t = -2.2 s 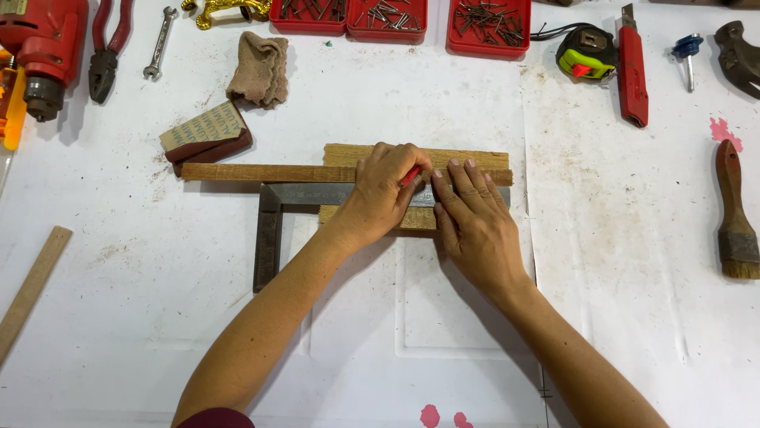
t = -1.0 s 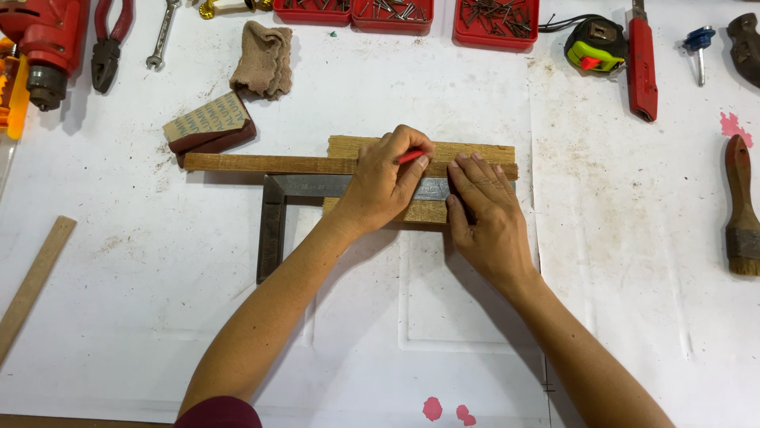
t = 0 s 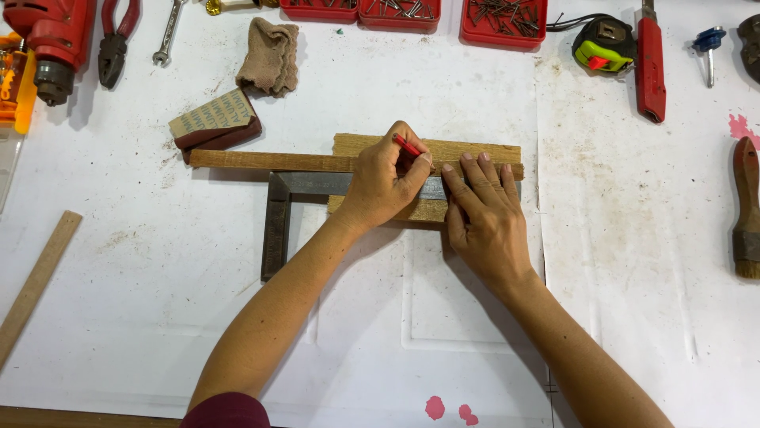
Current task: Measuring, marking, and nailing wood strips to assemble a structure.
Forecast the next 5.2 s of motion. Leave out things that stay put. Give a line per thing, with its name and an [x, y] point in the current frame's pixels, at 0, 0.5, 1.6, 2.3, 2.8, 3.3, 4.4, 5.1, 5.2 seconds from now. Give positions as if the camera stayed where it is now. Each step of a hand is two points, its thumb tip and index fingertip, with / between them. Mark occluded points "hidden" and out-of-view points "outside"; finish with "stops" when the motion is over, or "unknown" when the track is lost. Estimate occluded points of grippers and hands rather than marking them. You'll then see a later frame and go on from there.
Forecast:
red pencil: [407, 145] [398, 142] [386, 145] stops
left hand: [427, 156]/[420, 157] [418, 148]/[411, 152] [408, 151]/[402, 154] stops
right hand: [455, 197]/[447, 166] [444, 191]/[441, 162] [433, 189]/[440, 165] [433, 188]/[431, 160] stops

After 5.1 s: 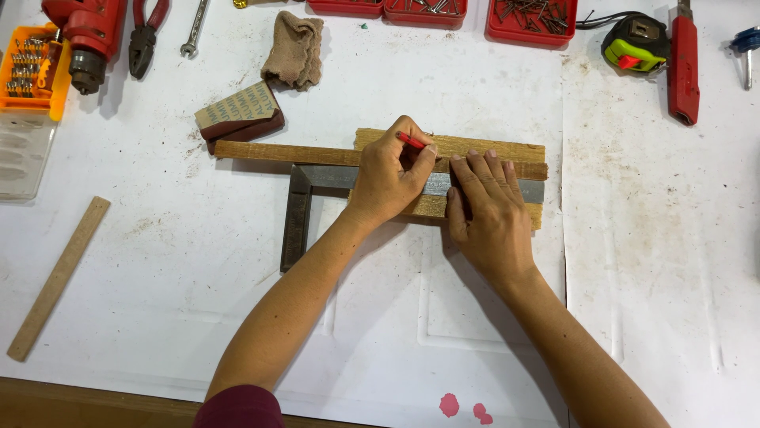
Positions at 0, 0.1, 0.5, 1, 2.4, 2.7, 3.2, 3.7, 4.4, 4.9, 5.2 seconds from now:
red pencil: [413, 141] [414, 141] [414, 141] [413, 141] [417, 171] [445, 155] [550, 169] hidden hidden hidden [732, 141]
left hand: [434, 147]/[426, 151] [434, 148]/[426, 152] [435, 147]/[427, 151] [434, 147]/[426, 151] [434, 170]/[441, 157] [443, 190]/[456, 181] [563, 192]/[583, 179] outside [749, 141]/[759, 144] [754, 142]/outside [607, 150]/[632, 129]
right hand: [456, 188]/[456, 159] [456, 187]/[457, 158] [456, 188]/[458, 157] [457, 187]/[457, 158] [459, 193]/[462, 162] [466, 206]/[475, 167] [566, 214]/[610, 161] outside outside outside [616, 171]/[645, 118]

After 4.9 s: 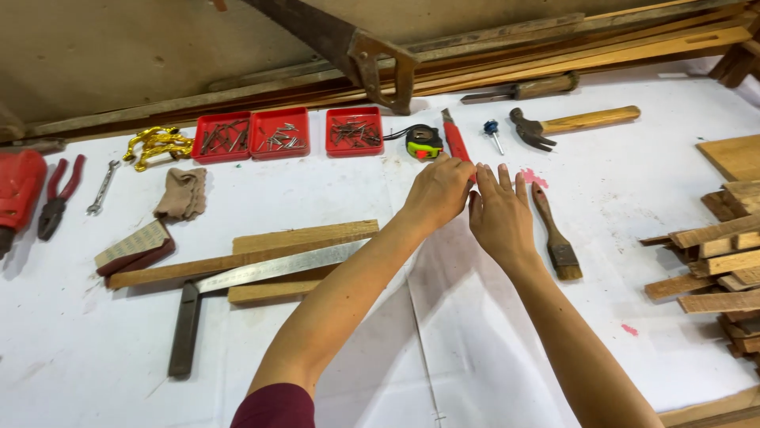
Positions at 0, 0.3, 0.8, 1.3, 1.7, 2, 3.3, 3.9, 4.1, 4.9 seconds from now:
metal try square: [247, 273] [247, 273] [247, 273] [226, 274] [224, 274] [219, 273] [9, 255] [0, 269] [0, 270] [46, 255]
left hand: [465, 183]/[469, 175] [367, 201]/[372, 186] [241, 278]/[242, 254] [239, 283]/[245, 260] [235, 282]/[245, 259] [234, 282]/[244, 261] [17, 252]/[28, 223] [19, 251]/[32, 228] [28, 251]/[39, 228] [122, 229]/[120, 210]
right hand: [477, 196]/[481, 167] [378, 212]/[378, 180] [251, 286]/[248, 245] [260, 280]/[251, 261] [276, 279]/[259, 262] [276, 282]/[255, 264] [64, 231]/[15, 224] [66, 230]/[19, 229] [75, 231]/[35, 226] [134, 231]/[111, 200]

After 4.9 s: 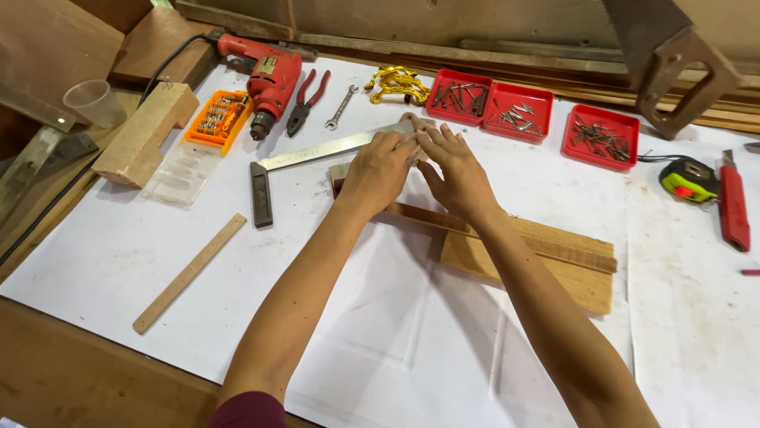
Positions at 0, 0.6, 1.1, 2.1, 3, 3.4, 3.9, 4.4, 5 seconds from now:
short pale wood strip: [190, 272] [190, 272] [190, 272] [211, 268] [312, 238] [412, 236] [502, 269] [512, 285] [511, 284]
left hand: [408, 163]/[414, 145] [480, 233]/[487, 210] [387, 269]/[388, 251] [197, 289]/[192, 270] [299, 265]/[304, 246] [404, 261]/[409, 238] [503, 296]/[502, 265] [518, 307]/[515, 276] [518, 312]/[513, 281]
right hand: [419, 169]/[418, 134] [487, 239]/[494, 202] [398, 275]/[392, 241] [202, 286]/[180, 263] [312, 261]/[302, 235] [416, 257]/[413, 226] [513, 292]/[523, 258] [529, 308]/[532, 272] [526, 309]/[527, 272]

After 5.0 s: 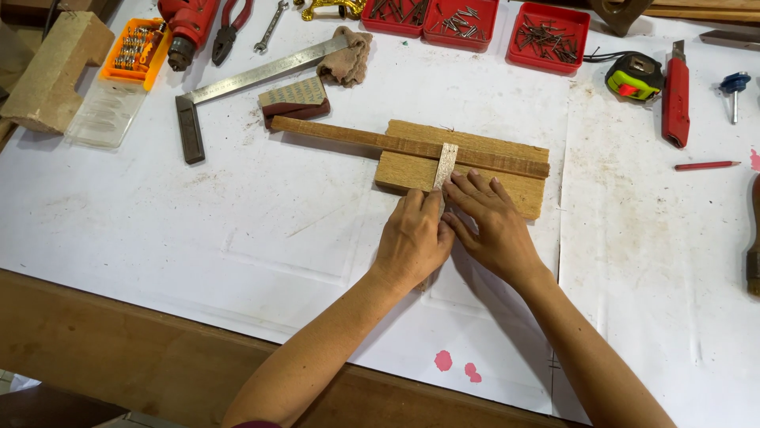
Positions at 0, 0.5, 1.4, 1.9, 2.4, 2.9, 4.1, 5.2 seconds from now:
short pale wood strip: [436, 196] [437, 196] [437, 198] [437, 197] [437, 197] [440, 221] stops
left hand: [440, 223]/[434, 192] [439, 224]/[433, 193] [442, 227]/[434, 198] [443, 226]/[435, 198] [442, 226]/[435, 200] [462, 184]/[463, 156] [547, 22]/[543, 23] [541, 30]/[555, 24]
right hand: [447, 219]/[446, 181] [445, 221]/[447, 183] [446, 223]/[446, 185] [447, 222]/[447, 184] [446, 224]/[445, 185] [474, 191]/[476, 153] [556, 40]/[556, 32] [560, 46]/[558, 46]

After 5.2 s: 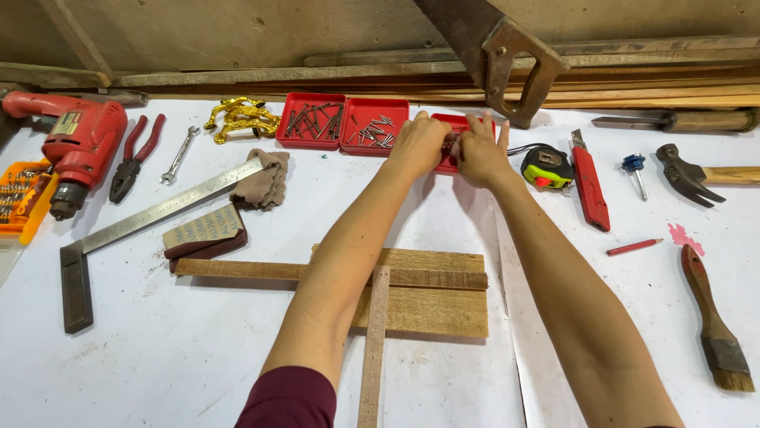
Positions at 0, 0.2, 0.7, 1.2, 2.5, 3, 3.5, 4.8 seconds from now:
small metal nail: hidden hidden [453, 160] [449, 237] [348, 320] [453, 340] [585, 349] hidden
left hand: [437, 147]/[449, 142] [442, 142]/[449, 136] [448, 159]/[445, 157] [446, 238]/[438, 233] [341, 321]/[340, 308] [449, 353]/[451, 320] [575, 355]/[595, 330] [708, 191]/[705, 166]
right hand: [459, 157]/[457, 156] [467, 144]/[465, 146] [456, 169]/[461, 161] [451, 248]/[458, 238] [348, 316]/[352, 305] [458, 342]/[458, 325] [591, 354]/[595, 343] [749, 184]/[753, 176]

